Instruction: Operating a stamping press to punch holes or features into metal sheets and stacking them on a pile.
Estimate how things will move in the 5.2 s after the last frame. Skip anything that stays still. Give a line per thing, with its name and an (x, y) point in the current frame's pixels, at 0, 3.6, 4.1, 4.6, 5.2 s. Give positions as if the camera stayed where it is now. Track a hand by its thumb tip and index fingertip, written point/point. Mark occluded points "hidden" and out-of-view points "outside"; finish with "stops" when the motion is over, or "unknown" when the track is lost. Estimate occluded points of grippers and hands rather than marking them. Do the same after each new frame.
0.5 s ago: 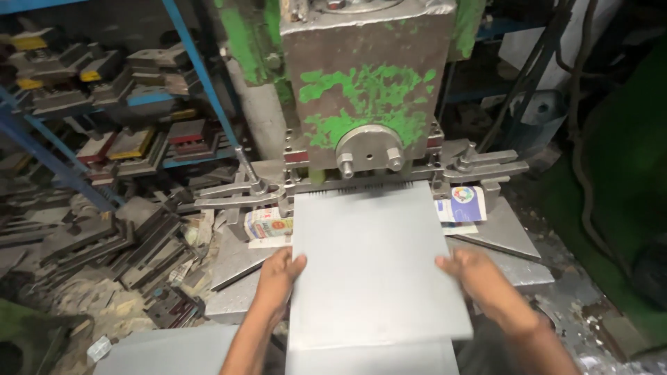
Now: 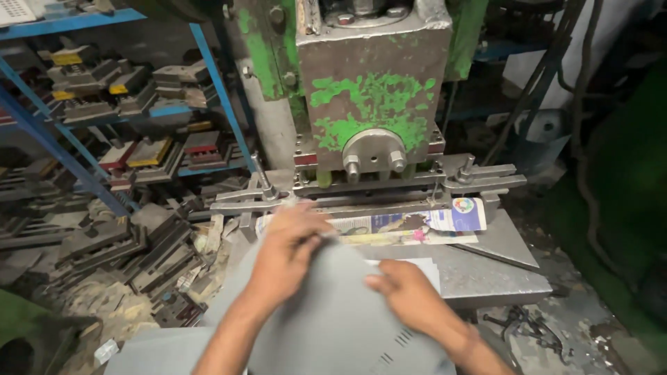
grey metal sheet: (333, 318) (383, 348) stops
grey metal sheet: (156, 355) (311, 314) (377, 257) (375, 258) (379, 264)
left hand: (314, 250)/(322, 236) (267, 353)/(261, 336) (308, 246)/(316, 243) (308, 242)/(317, 241) (308, 265)/(310, 251)
right hand: (380, 282)/(380, 280) (419, 313)/(408, 316) (437, 241)/(439, 244) (439, 242)/(444, 236) (442, 270)/(455, 273)

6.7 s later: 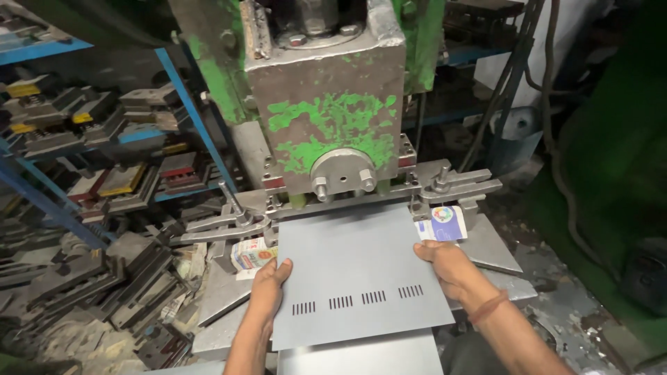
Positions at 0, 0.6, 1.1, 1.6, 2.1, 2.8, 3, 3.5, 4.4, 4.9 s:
grey metal sheet: (356, 273) (362, 275) (367, 304) outside stops
left hand: (286, 264)/(294, 259) (289, 263)/(297, 259) outside unknown
right hand: (420, 248)/(417, 246) (423, 248)/(417, 251) (448, 302)/(436, 299) (454, 359)/(449, 335) (449, 362)/(448, 343) outside outside outside outside outside

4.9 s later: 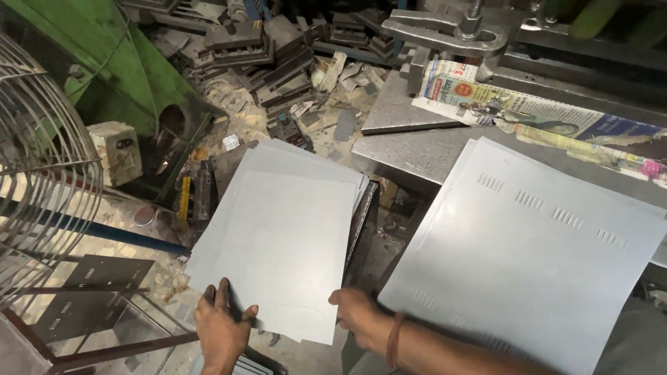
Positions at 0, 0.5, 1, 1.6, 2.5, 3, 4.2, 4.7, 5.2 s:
grey metal sheet: (290, 255) (292, 252) (293, 251) (298, 240) (450, 173) (597, 202) (635, 147) (639, 142) (631, 144)
left hand: (255, 310)/(222, 282) (254, 310)/(223, 283) (247, 308)/(221, 281) (249, 281)/(259, 261) (353, 228)/(345, 189) (478, 193)/(482, 167) (504, 106)/(505, 97) (508, 104)/(508, 95) (512, 106)/(511, 99)
right hand: (334, 297)/(332, 302) (339, 301)/(334, 306) (327, 299)/(329, 300) (305, 258)/(291, 245) (562, 285)/(570, 255) outside/(665, 303) outside outside outside

